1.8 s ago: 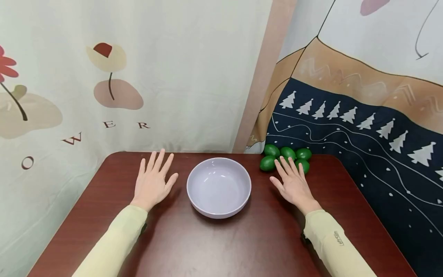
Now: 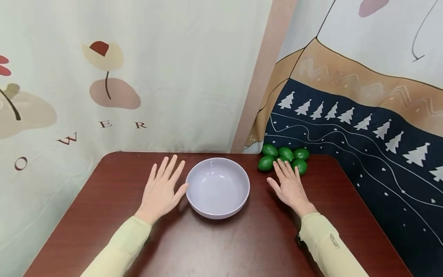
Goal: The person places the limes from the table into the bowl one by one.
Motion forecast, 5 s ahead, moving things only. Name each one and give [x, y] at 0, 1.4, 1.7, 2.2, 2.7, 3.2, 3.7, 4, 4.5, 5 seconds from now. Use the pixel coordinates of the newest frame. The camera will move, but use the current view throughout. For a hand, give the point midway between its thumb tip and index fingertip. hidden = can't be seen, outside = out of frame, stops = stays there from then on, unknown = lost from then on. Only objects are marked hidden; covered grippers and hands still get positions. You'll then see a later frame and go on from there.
right hand: [265, 171] [263, 167] [261, 165] [258, 164] [255, 164] [255, 166] stops

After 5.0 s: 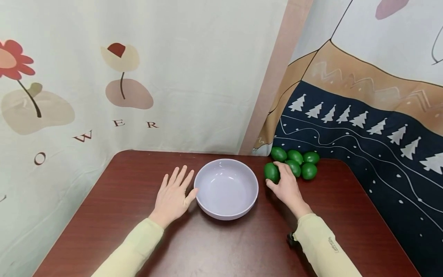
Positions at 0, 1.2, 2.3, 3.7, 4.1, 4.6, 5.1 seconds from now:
green lime: [272, 172] [251, 172] [235, 177] [219, 187] [216, 193] [214, 197] [216, 199]
right hand: [265, 171] [244, 172] [227, 177] [211, 188] [208, 194] stops

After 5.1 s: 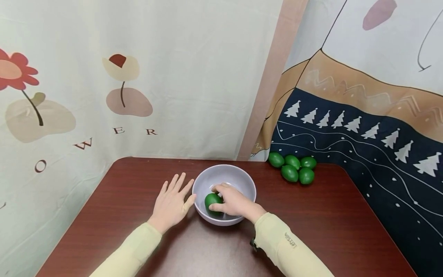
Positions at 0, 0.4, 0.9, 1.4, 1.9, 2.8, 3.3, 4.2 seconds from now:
right hand: [204, 201] [209, 196] [221, 188] [243, 175] [262, 170] [278, 170] [282, 171] [282, 172]

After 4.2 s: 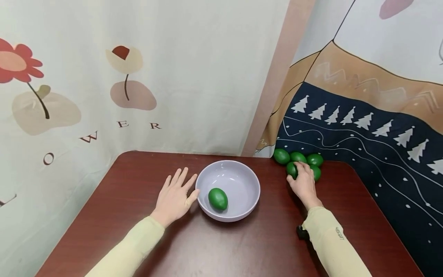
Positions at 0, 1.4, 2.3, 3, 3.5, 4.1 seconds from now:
green lime: [293, 170] [290, 171] [290, 172] [286, 167] [283, 165] [277, 163]
right hand: [287, 169] [286, 169] [284, 169] [281, 165] [278, 162] [272, 160]

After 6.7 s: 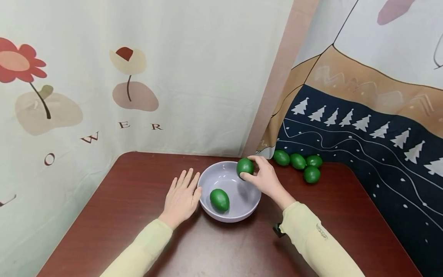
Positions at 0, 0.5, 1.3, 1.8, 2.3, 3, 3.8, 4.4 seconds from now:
green lime: [246, 168] [239, 166] [232, 164] [227, 166] [222, 172] [219, 175] [218, 179] [216, 183]
right hand: [238, 167] [232, 165] [225, 160] [220, 163] [214, 169] [212, 171] [209, 180] [208, 179]

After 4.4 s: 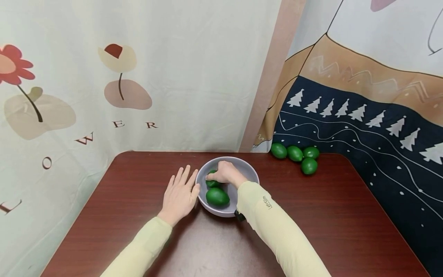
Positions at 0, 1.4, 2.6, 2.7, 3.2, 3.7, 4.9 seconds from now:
right hand: [205, 176] [211, 176] [225, 163] [228, 162] [242, 157] [263, 154] [300, 158]

